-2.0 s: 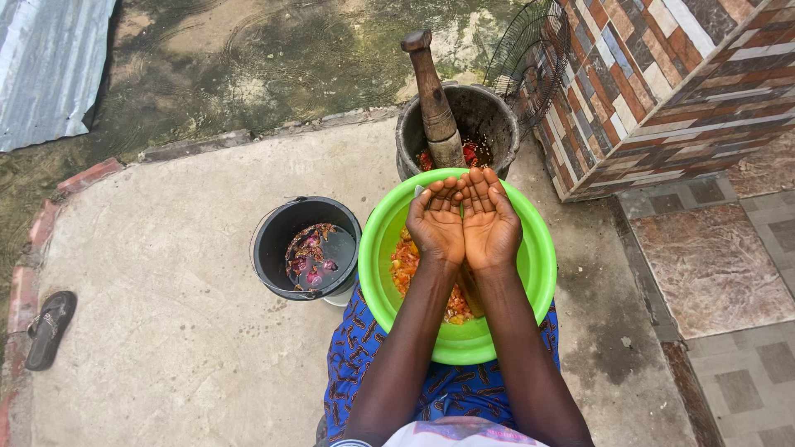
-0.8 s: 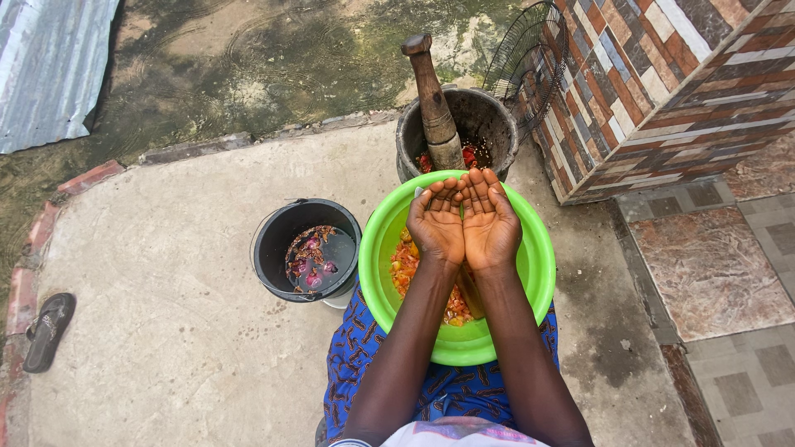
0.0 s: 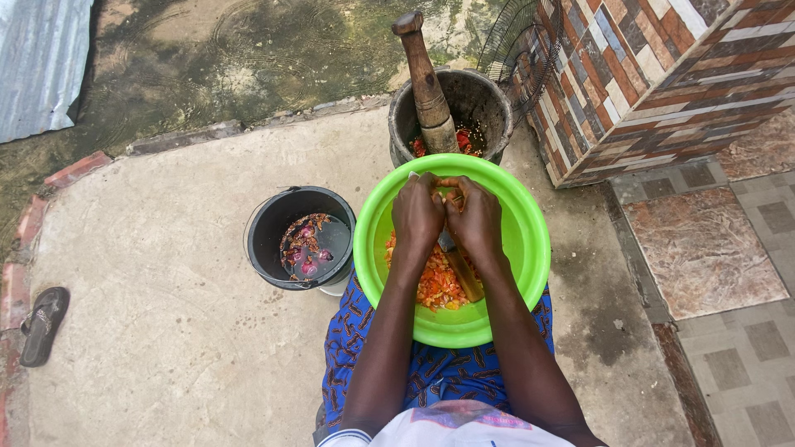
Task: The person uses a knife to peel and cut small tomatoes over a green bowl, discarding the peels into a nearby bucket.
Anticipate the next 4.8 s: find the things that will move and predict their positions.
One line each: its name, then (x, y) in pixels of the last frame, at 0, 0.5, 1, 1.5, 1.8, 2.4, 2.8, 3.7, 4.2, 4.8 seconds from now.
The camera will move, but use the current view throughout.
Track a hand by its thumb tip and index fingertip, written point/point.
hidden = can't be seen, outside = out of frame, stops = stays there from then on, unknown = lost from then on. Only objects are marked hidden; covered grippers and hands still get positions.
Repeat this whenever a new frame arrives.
kitchen knife with wooden handle: (451, 252) (438, 225) (445, 209) (461, 185) (450, 175) (441, 190) (444, 190) (459, 178) (453, 187) (451, 192)
small orange-red tomato: hidden (425, 266) (433, 237) (441, 208) (430, 186) (419, 188) (419, 190) (440, 202) (436, 204) (434, 204)
left hand: (433, 195)/(432, 179) (407, 190)/(417, 183) (426, 281)/(425, 274) (440, 209)/(440, 203) (421, 178)/(434, 172) (414, 177)/(431, 182) (412, 178)/(427, 185) (435, 188)/(446, 195) (429, 187)/(435, 206) (430, 190)/(436, 201)
right hand: (445, 201)/(446, 184) (439, 256)/(451, 242) (462, 238)/(462, 232) (461, 212)/(462, 207) (452, 205)/(455, 192) (451, 224)/(452, 201) (454, 236)/(458, 206) (460, 228)/(466, 217) (456, 238)/(460, 226) (459, 245)/(461, 234)

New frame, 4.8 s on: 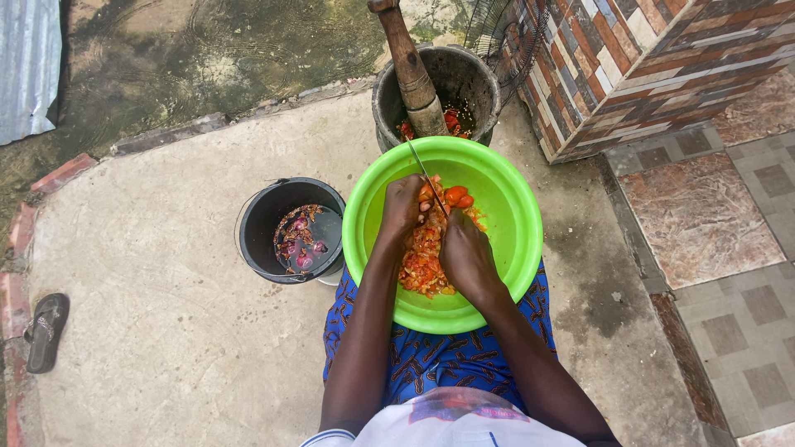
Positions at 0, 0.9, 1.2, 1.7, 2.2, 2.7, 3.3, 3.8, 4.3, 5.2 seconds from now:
left hand: (420, 178)/(427, 190) (422, 187)/(427, 201) (413, 180)/(421, 198) (424, 189)/(431, 205) (409, 181)/(429, 190) (418, 190)/(427, 206) (424, 181)/(436, 185) (424, 192)/(438, 202) (406, 177)/(425, 188) (407, 179)/(429, 193)

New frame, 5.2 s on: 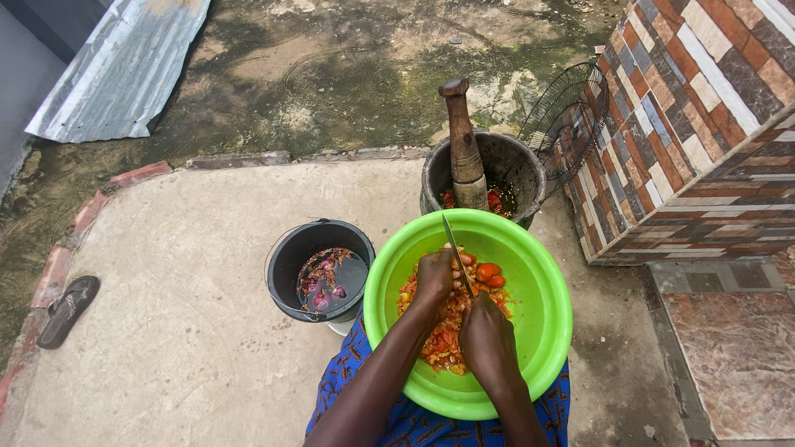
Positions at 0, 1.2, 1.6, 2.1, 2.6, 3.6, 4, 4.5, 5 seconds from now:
left hand: (448, 245)/(467, 263) (444, 238)/(462, 250) (459, 249)/(473, 263) (451, 239)/(458, 259) (456, 245)/(465, 253) (460, 257)/(475, 264) (449, 241)/(466, 248) (449, 250)/(468, 262) (451, 257)/(456, 270)

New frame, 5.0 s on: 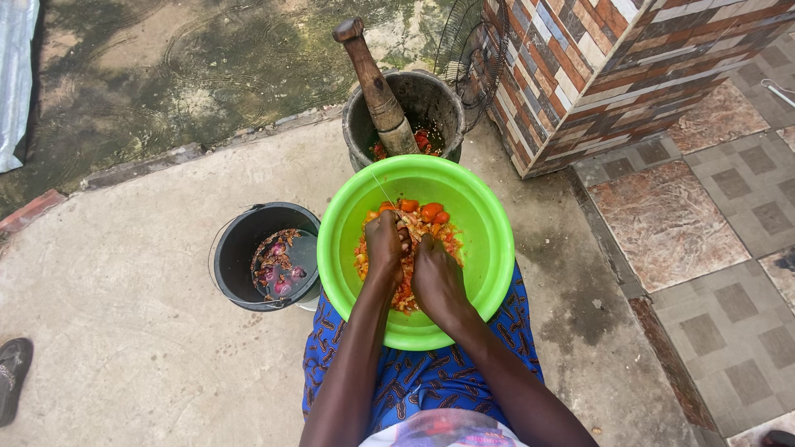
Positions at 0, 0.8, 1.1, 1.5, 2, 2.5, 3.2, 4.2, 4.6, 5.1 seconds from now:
kitchen knife with wooden handle: (397, 216) (398, 223) (400, 221) (394, 217) (393, 216) (397, 214) (394, 220) (430, 203) (411, 208) (398, 213)
small orange-red tomato: (401, 223) (392, 225) (388, 218) (388, 212) (392, 214) (394, 226) (389, 218) hidden hidden hidden
small red tomato: (431, 211) (431, 211) (431, 211) (431, 211) (431, 211) (431, 211) (431, 211) (423, 218) (395, 213) (396, 215)
left hand: (389, 215)/(397, 225) (386, 217)/(397, 224) (380, 216)/(396, 212) (379, 216)/(397, 210) (386, 212)/(402, 218) (389, 223)/(409, 218) (386, 217)/(394, 220) (422, 219)/(418, 210) (390, 210)/(405, 209) (394, 210)/(406, 214)
right hand: (427, 267)/(428, 249) (411, 257)/(422, 242) (416, 258)/(423, 237) (414, 253)/(420, 230) (416, 255)/(423, 240) (418, 256)/(428, 230) (419, 258)/(430, 234) (433, 245)/(447, 232) (424, 248)/(439, 229) (425, 256)/(433, 239)

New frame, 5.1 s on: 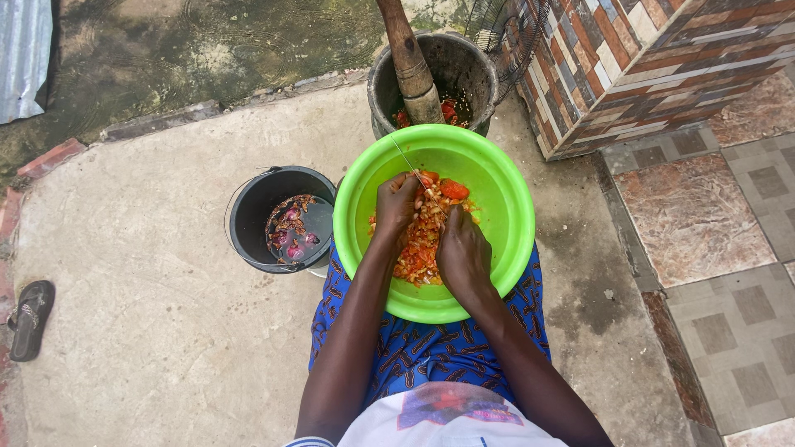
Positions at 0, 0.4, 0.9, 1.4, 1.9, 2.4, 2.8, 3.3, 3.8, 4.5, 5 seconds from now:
left hand: (415, 179)/(428, 184) (420, 183)/(433, 185) (416, 180)/(418, 195) (401, 170)/(416, 177) (413, 174)/(426, 183) (412, 179)/(421, 196) (417, 172)/(424, 180) (404, 174)/(412, 182) (399, 176)/(415, 179) (417, 184)/(432, 187) (423, 178)/(425, 185)

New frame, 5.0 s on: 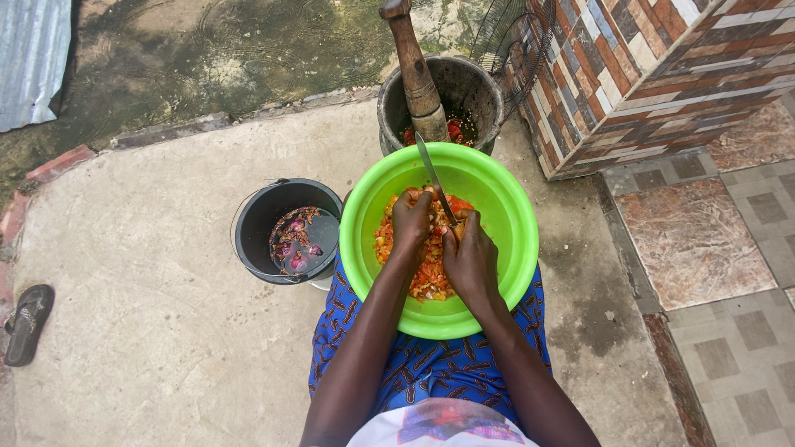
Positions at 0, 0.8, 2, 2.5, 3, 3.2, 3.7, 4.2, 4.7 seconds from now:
kitchen knife with wooden handle: (439, 190) (422, 196) (447, 179) (431, 193) (422, 199) (424, 200) (427, 198) (423, 204) (430, 192)
left hand: (431, 189)/(433, 196) (413, 189)/(431, 200) (430, 198)/(434, 201) (422, 198)/(432, 207) (415, 199)/(421, 219) (421, 202)/(422, 223) (425, 202)/(432, 211) (417, 194)/(423, 202) (424, 196)/(438, 200)
right hand: (447, 233)/(459, 214) (447, 227)/(454, 217) (458, 220)/(461, 208) (445, 230)/(456, 220) (440, 237)/(458, 222) (443, 241)/(464, 220) (447, 235)/(469, 212) (443, 229)/(454, 219) (449, 220)/(453, 226)

